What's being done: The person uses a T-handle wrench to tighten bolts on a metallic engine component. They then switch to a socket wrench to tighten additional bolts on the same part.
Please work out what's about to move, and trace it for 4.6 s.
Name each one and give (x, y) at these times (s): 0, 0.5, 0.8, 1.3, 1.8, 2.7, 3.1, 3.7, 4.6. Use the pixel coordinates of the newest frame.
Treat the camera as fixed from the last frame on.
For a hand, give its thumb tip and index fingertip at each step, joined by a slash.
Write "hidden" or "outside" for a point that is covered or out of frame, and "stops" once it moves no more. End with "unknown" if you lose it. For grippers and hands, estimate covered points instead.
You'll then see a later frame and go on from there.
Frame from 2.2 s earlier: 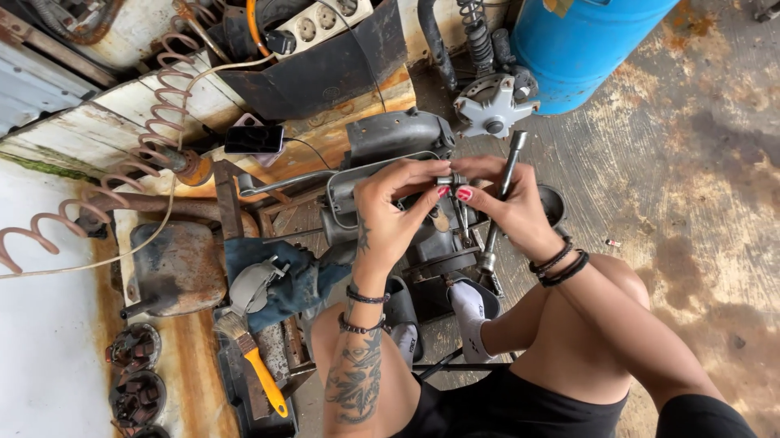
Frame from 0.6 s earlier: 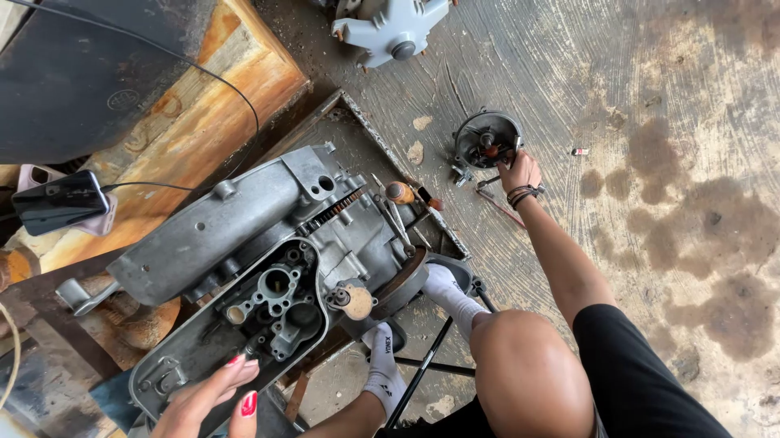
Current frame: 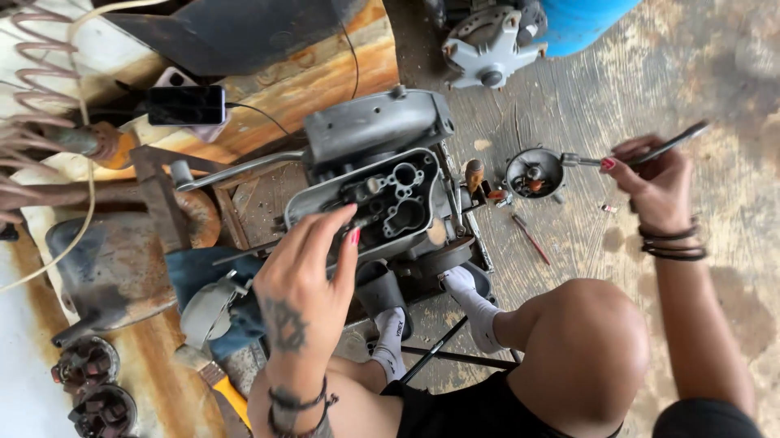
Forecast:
Y-shaped three-way socket wrench: (636, 159) (454, 141) (436, 131) (408, 130) (401, 163) (421, 145) (435, 138) (447, 137) (454, 135)
left hand: (351, 226)/(355, 210) (404, 222)/(381, 174) (400, 208)/(384, 168) (388, 157)/(364, 111) (313, 149)/(340, 93) (378, 125)/(378, 115) (400, 116)/(393, 113) (408, 116)/(399, 116) (399, 133)/(406, 134)
right hand: (603, 162)/(616, 152) (440, 158)/(446, 148) (432, 147)/(441, 155) (420, 152)/(423, 134) (410, 166)/(410, 147) (430, 159)/(460, 168) (455, 115)/(473, 136) (464, 95)/(480, 134) (511, 24)/(473, 64)

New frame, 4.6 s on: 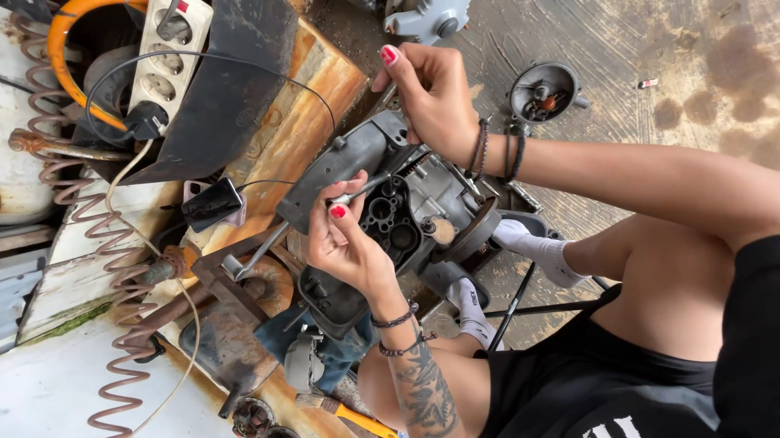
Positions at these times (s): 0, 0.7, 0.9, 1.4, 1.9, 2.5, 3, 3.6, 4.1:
Y-shaped three-way socket wrench: (390, 173) (406, 154) (398, 148) (381, 169) (392, 184) (383, 187) (381, 180) (364, 221) (386, 164)
left hand: (335, 210)/(351, 191) (328, 179)/(348, 218) (354, 204)/(378, 240) (336, 251)/(359, 196) (173, 430)/(182, 336) (291, 244)/(300, 240) (331, 246)/(316, 233) (332, 243)/(321, 240) (318, 243)/(320, 241)
right hand: (387, 48)/(379, 94) (414, 25)/(392, 68) (349, 36)/(349, 85) (386, 89)/(378, 94) (316, 162)/(335, 178) (374, 244)/(400, 246) (442, 163)/(429, 146) (347, 263)/(388, 260) (372, 99)/(353, 87)

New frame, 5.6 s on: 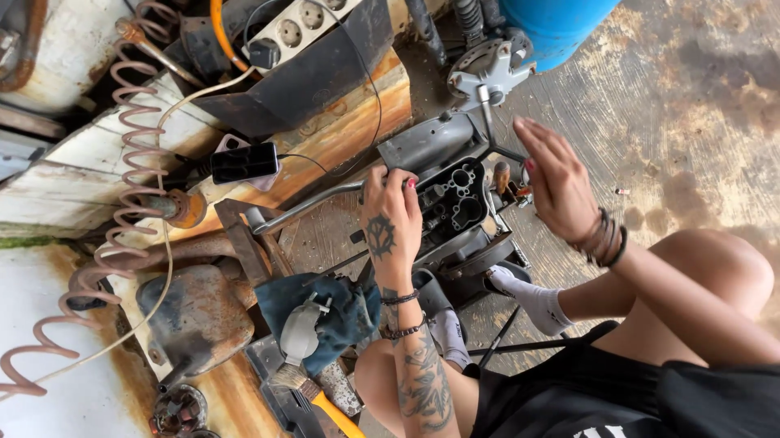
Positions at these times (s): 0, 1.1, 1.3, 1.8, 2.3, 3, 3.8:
Y-shaped three-way socket wrench: (492, 147) (486, 139) (481, 145) (493, 145) (474, 139) (489, 130) (491, 145)
right hand: (533, 159)/(514, 128) (519, 102)/(517, 106) (463, 91)/(451, 94) (536, 160)/(511, 155) (440, 117)/(440, 119) (497, 93)/(505, 103) (566, 125)/(543, 126)

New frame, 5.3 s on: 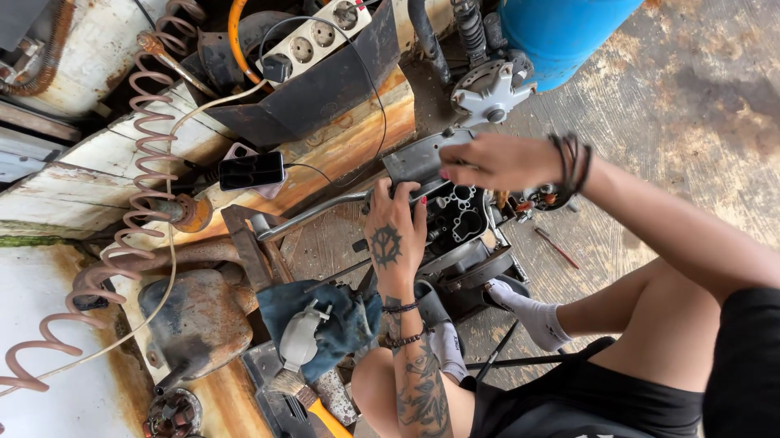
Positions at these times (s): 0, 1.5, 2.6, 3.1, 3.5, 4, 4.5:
Y-shaped three-way socket wrench: (445, 178) (519, 151) (390, 193) (394, 194) (396, 193) stops
left hand: (418, 200)/(413, 190) (419, 201)/(413, 190) (384, 184)/(372, 158) (390, 183)/(378, 158) (394, 184)/(380, 157) (391, 184)/(381, 158) (397, 185)/(388, 160)
right hand: (442, 173)/(453, 182) (496, 156)/(493, 160) (482, 192)/(469, 181) (475, 186)/(476, 185) (472, 179)/(481, 184) (468, 180)/(468, 183) (481, 187)/(476, 186)

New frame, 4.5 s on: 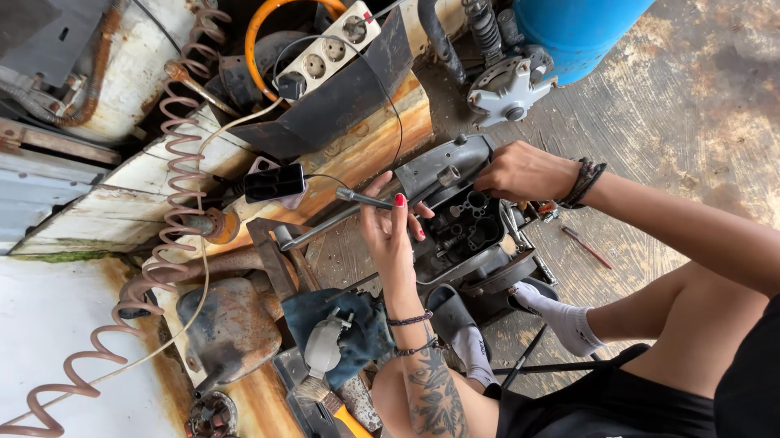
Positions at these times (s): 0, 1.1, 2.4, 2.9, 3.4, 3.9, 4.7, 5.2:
Y-shaped three-way socket wrench: (402, 207) (446, 208) (487, 158) (492, 168) (495, 155) (499, 167) (498, 163) (499, 155)
left hand: (398, 196)/(390, 171) (446, 211)/(453, 192) (441, 204)/(440, 177) (451, 207)/(445, 178) (448, 201)/(445, 176) stops
right hand: (489, 191)/(484, 190) (458, 236)/(453, 174) (492, 168)/(495, 165) (500, 175)/(486, 175) (501, 172)/(488, 173) (501, 177)/(486, 162) (504, 172)/(490, 138) (516, 153)/(487, 143)

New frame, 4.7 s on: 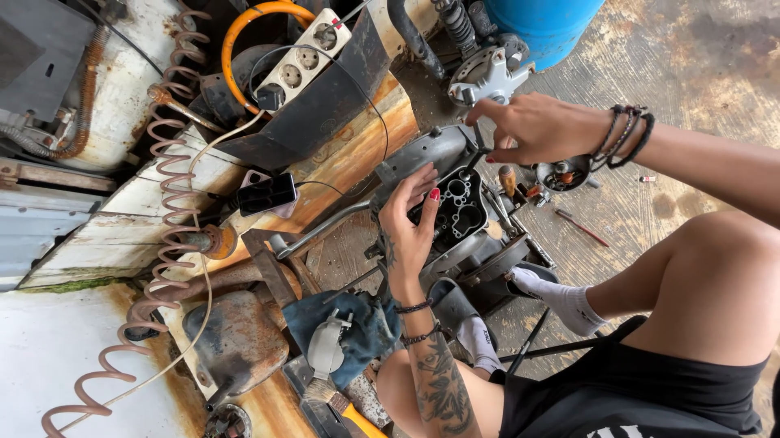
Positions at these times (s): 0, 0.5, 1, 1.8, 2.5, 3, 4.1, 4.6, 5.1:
Y-shaped three-way socket wrench: (484, 148) (483, 140) (490, 150) (531, 147) (426, 186) (409, 188) (397, 190) stops
left hand: (434, 189)/(432, 165) (440, 188)/(436, 165) (440, 187)/(435, 165) (444, 189)/(440, 167) (415, 191)/(435, 194) (400, 192)/(420, 201) (401, 198)/(414, 206) stops
right hand: (490, 156)/(474, 124) (500, 136)/(471, 129) (491, 167)/(491, 166) (525, 149)/(522, 152) (476, 134)/(461, 131) (475, 180)/(465, 181) (492, 168)/(484, 160) (499, 177)/(491, 177) (480, 183)/(481, 183)

